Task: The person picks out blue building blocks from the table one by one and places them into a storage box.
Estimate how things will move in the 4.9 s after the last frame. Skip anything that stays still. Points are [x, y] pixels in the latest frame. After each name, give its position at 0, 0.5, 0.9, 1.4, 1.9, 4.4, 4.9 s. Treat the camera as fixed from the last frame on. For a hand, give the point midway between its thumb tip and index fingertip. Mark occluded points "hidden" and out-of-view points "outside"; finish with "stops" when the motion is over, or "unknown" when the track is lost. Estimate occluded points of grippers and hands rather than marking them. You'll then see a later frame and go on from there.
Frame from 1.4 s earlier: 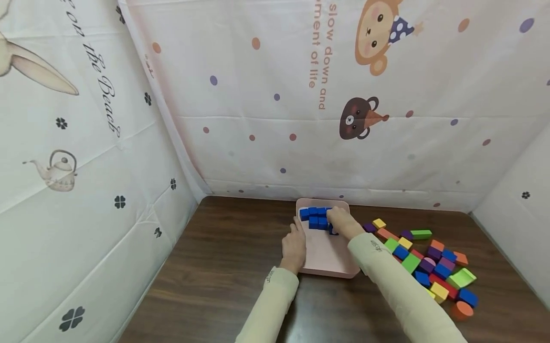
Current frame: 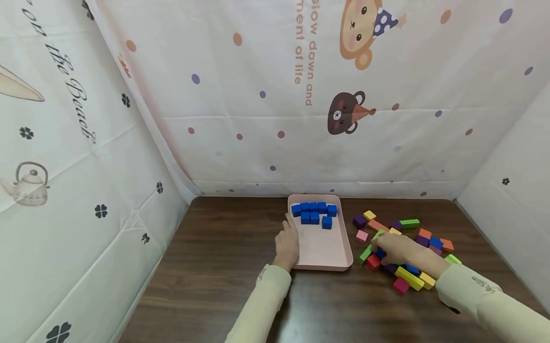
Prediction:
blue cube block: [381, 244] [380, 232] [379, 223] [349, 212] [334, 217] stops

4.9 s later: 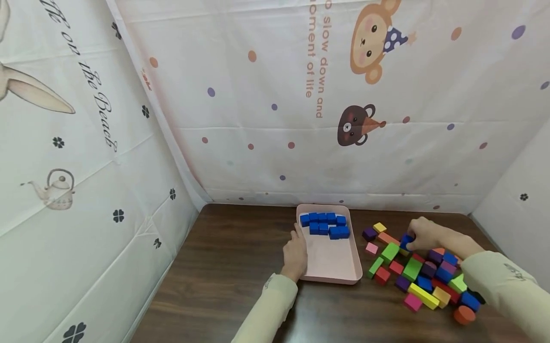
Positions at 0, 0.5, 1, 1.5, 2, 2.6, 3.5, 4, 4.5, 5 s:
blue cube block: hidden [378, 232] [345, 228] [319, 235] stops
blue cube block: [450, 259] [450, 259] [450, 259] [450, 259] [450, 259] [450, 259] hidden hidden [434, 244] [372, 227]

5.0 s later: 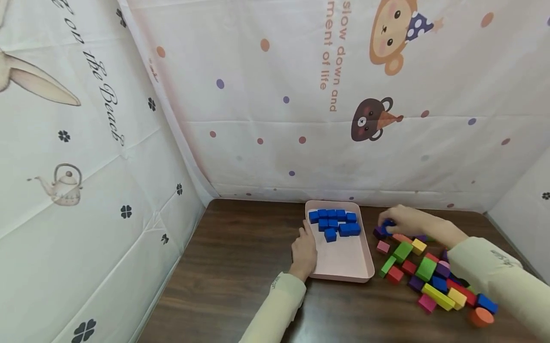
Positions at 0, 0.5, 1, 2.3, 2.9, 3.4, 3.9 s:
blue cube block: [388, 227] [355, 229] [342, 244] [347, 245] stops
blue cube block: [439, 284] [439, 284] hidden hidden [437, 276] [440, 271] [391, 239]
right hand: [386, 232] [355, 236] [342, 249] unknown

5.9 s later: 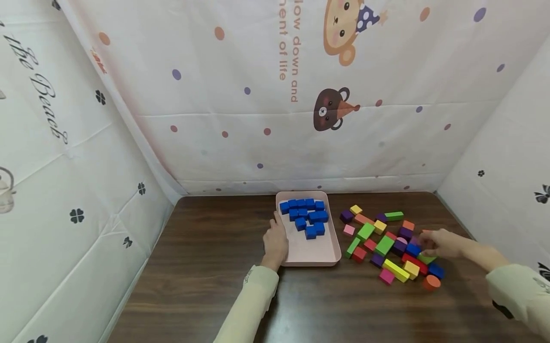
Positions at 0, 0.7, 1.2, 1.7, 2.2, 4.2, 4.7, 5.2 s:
blue cube block: [413, 250] [412, 248] [387, 236] [362, 225] [309, 231] [300, 234] stops

